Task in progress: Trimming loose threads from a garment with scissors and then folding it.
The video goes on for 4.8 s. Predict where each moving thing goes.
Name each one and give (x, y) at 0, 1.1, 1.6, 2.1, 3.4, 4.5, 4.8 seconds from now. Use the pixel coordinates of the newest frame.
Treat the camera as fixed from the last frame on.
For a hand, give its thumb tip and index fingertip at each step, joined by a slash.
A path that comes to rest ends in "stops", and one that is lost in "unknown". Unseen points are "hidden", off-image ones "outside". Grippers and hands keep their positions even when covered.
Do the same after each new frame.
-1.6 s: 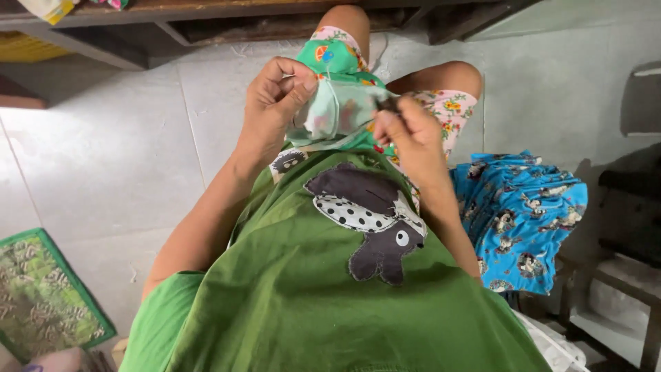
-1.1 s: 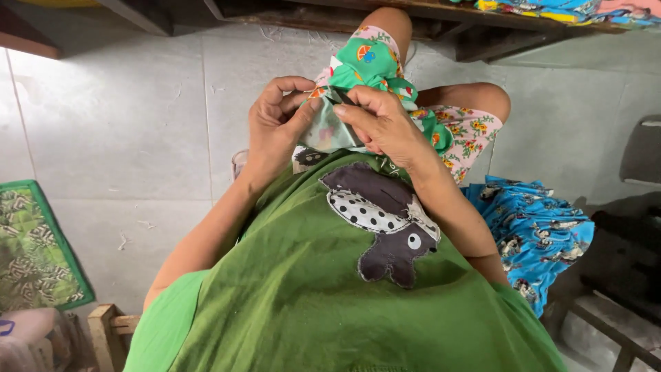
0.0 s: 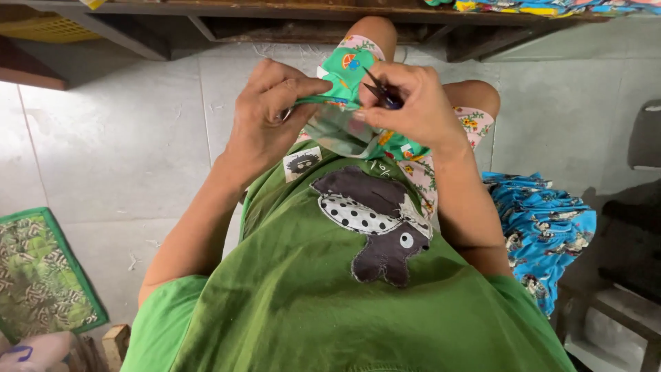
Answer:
small dark thread snips: (384, 93) (639, 129) outside outside (409, 111) (387, 114) (382, 112)
green Hello Kitty fruit-print shirt: (349, 103) (463, 78) (547, 48) (506, 134) (432, 113) (441, 114) (440, 117)
left hand: (321, 101)/(328, 89) (297, 55)/(311, 47) outside (354, 45)/(351, 20) (365, 118)/(371, 80) (375, 120)/(378, 83) (374, 121)/(373, 82)
right hand: (354, 113)/(367, 108) outside/(660, 70) unknown

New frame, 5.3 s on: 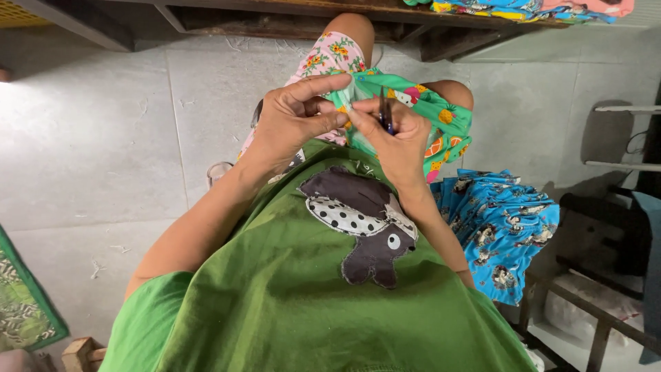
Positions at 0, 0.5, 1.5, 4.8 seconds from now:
small dark thread snips: (385, 112) (404, 67) outside (558, 129)
green Hello Kitty fruit-print shirt: (418, 114) (364, 118) (515, 117) (416, 106)
left hand: (345, 121)/(347, 82) (319, 111)/(319, 71) (394, 102)/(411, 64) (388, 19)/(430, 14)
right hand: (353, 112)/(355, 106) (358, 70)/(361, 73) (641, 83)/(639, 91) (546, 122)/(544, 124)

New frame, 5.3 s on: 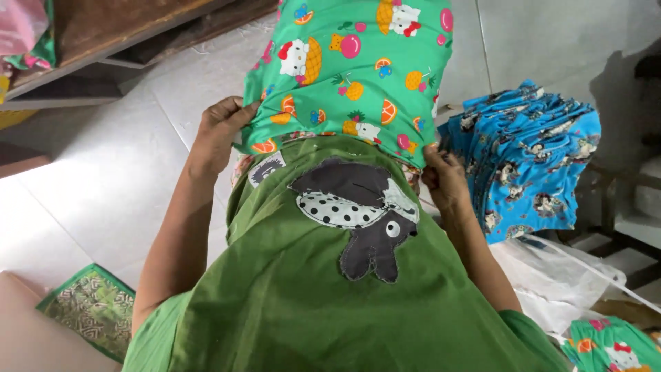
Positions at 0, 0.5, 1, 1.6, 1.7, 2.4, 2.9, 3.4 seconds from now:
small dark thread snips: (582, 47) (631, 57) outside outside (584, 100) (429, 47) (224, 30) outside
green Hello Kitty fruit-print shirt: (349, 77) (394, 52) (425, 16) (410, 16) (378, 61) (352, 64) (360, 52) (371, 56)
left hand: (258, 104)/(256, 110) (232, 6)/(213, 11) outside outside (229, 63)/(232, 55) (342, 59)/(330, 12) (331, 52)/(327, 6) (326, 46)/(316, 0)
right hand: (427, 148)/(436, 161) (602, 52)/(602, 50) outside (658, 23)/outside (541, 94)/(556, 107) (427, 44)/(437, 21) (231, 19)/outside (195, 22)/outside

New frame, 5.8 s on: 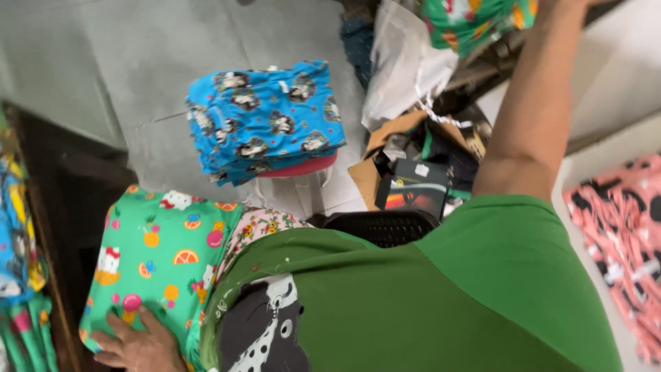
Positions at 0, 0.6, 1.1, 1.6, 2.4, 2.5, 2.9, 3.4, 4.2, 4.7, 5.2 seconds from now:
green Hello Kitty fruit-print shirt: (155, 263) outside outside outside outside outside outside outside outside (148, 353) (175, 331)
green Hello Kitty fruit-print shorts: hidden hidden (132, 297) (99, 311) (136, 310) (137, 309) (136, 306) (123, 297) (122, 312) (130, 312) (130, 312)
left hand: (141, 307)/(108, 315) (29, 317)/outside unknown

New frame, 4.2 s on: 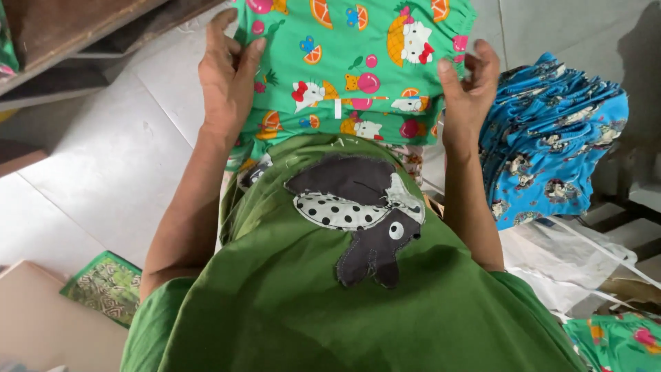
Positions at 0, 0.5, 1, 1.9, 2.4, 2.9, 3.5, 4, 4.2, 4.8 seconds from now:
green Hello Kitty fruit-print shirt: (330, 126) (324, 123) (329, 124) (328, 131) (331, 131) (331, 131) (328, 126) (340, 96) (338, 63) (340, 83)
green Hello Kitty fruit-print shorts: (346, 57) (347, 68) (347, 68) (347, 68) (355, 55) (370, 21) (349, 57) (349, 57) hidden hidden
left hand: (260, 43)/(237, 23) (244, 158)/(243, 143) (248, 162)/(243, 131) (193, 194)/(213, 195) (288, 19)/(269, 27) outside (247, 171)/(233, 127) (199, 85)/(189, 72) (201, 21)/(227, 16) (196, 55)/(194, 69)
right hand: (441, 66)/(477, 42) (425, 142)/(421, 130) (429, 145)/(425, 138) (445, 175)/(442, 178) (426, 64)/(449, 57) (448, 37)/(478, 31) (413, 152)/(417, 137) (494, 92)/(494, 86) (469, 59)/(477, 54) (486, 87)/(489, 112)

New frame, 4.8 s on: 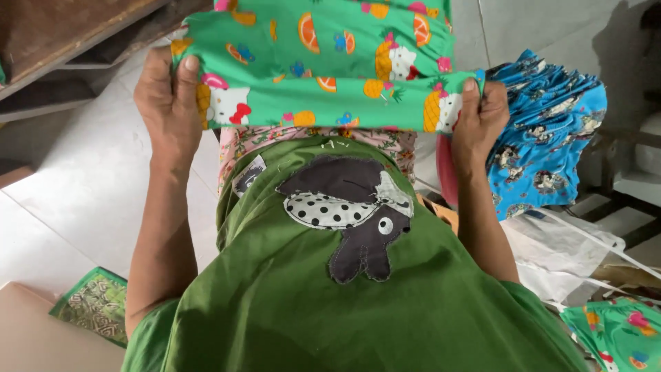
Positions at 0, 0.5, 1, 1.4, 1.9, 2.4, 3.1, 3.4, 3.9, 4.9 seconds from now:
green Hello Kitty fruit-print shirt: (330, 88) (330, 91) (326, 73) (331, 74) (320, 86) (318, 87) (302, 93) (240, 95) (259, 81) (408, 68)
left hand: (191, 62)/(190, 76) (235, 68)/(216, 82) (205, 23)/(208, 15) outside (201, 51)/(201, 51) (288, 107)/(280, 70) (219, 121)/(265, 64) (138, 92)/(204, 69) (211, 94)/(196, 63) (377, 88)/(365, 61)
right hand: (471, 84)/(476, 108) (400, 113)/(418, 94) (428, 50)/(432, 39) (424, 4)/outside (457, 60)/(461, 59) (418, 87)/(411, 88) (336, 85)/(345, 61) (215, 96)/(215, 92) (290, 82)/(283, 78) (443, 132)/(439, 130)

